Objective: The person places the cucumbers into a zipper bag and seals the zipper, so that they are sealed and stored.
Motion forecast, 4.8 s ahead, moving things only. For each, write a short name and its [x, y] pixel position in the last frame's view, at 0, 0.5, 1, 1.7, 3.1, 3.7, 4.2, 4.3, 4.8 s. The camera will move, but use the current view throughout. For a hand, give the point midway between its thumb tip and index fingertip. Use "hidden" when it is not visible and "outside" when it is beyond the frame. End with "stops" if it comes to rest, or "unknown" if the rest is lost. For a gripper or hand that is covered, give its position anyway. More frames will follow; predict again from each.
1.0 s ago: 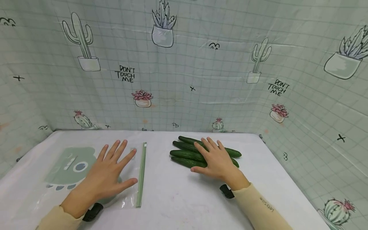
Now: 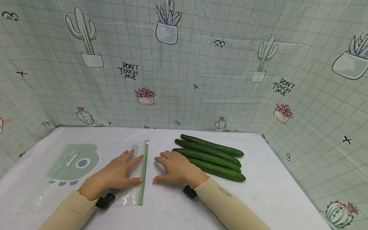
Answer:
left hand: [146, 167] [145, 171] [146, 171] [144, 173] [140, 174] [142, 170] [142, 172] [142, 172] [146, 171]
right hand: [157, 167] [149, 169] [148, 169] [148, 170] stops

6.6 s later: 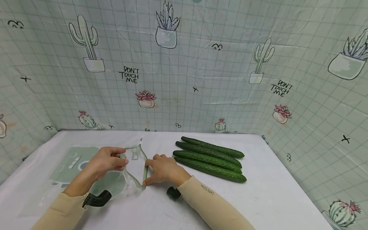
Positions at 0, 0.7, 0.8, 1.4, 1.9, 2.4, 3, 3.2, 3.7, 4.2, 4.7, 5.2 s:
long green cucumber: [210, 169] [210, 169] [210, 169] [210, 169] [210, 169] [210, 169] [210, 169] [210, 169] [210, 168] [208, 174] [194, 173] [181, 175]
left hand: [131, 156] [138, 165] [138, 165] [137, 162] [139, 164] [140, 167] stops
right hand: [147, 173] [147, 173] [147, 173] [147, 173] [145, 170] [166, 166] [199, 166] [205, 167] [209, 170] [210, 175] [196, 175] [182, 176]

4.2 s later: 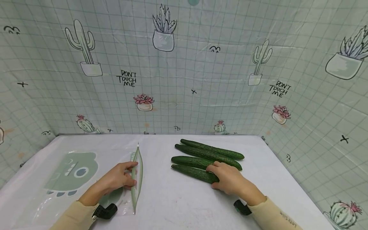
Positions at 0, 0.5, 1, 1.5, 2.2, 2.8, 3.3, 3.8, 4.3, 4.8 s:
long green cucumber: [207, 177] [194, 177] [180, 179] [173, 183] [151, 187] [153, 186] [149, 186] [121, 187] [120, 189] [110, 184]
left hand: [140, 172] [140, 172] [140, 171] [139, 162] [139, 162] [138, 163] [138, 162] [138, 159] stops
right hand: [209, 178] [196, 177] [182, 179] [174, 183] [159, 186] [177, 184] [172, 182] [152, 182] [152, 185] [143, 181]

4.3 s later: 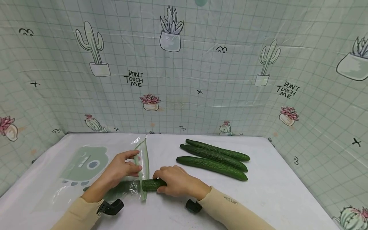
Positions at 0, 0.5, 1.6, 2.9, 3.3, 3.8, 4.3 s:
long green cucumber: [127, 187] [116, 181] [107, 187] [101, 191] [95, 192] stops
right hand: [157, 184] [148, 180] [145, 182] [151, 185] [147, 186] [151, 181] [186, 168]

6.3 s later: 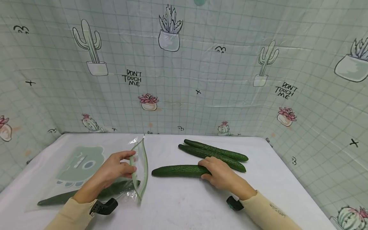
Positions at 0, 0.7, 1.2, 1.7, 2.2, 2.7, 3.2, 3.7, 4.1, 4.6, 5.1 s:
long green cucumber: [189, 171] [186, 166] [175, 167] [152, 170] [136, 173] [132, 175] [131, 175] [131, 176] [128, 175] [113, 176] [114, 176]
right hand: [201, 170] [199, 166] [187, 167] [167, 169] [154, 171] [152, 173] [163, 173] [165, 173] [160, 172] [148, 173] [156, 174]

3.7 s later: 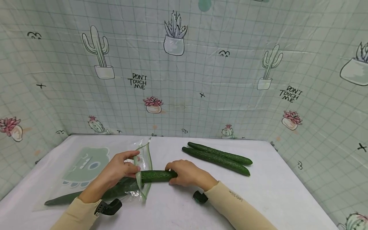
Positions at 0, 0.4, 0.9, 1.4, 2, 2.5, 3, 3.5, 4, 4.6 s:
long green cucumber: [136, 177] [133, 176] [118, 177] [119, 177] [117, 177] [110, 178] [105, 179] [100, 181] stops
right hand: [169, 175] [164, 174] [152, 175] [159, 176] [159, 174] [153, 173] [148, 175] [145, 176] [144, 175] [152, 173]

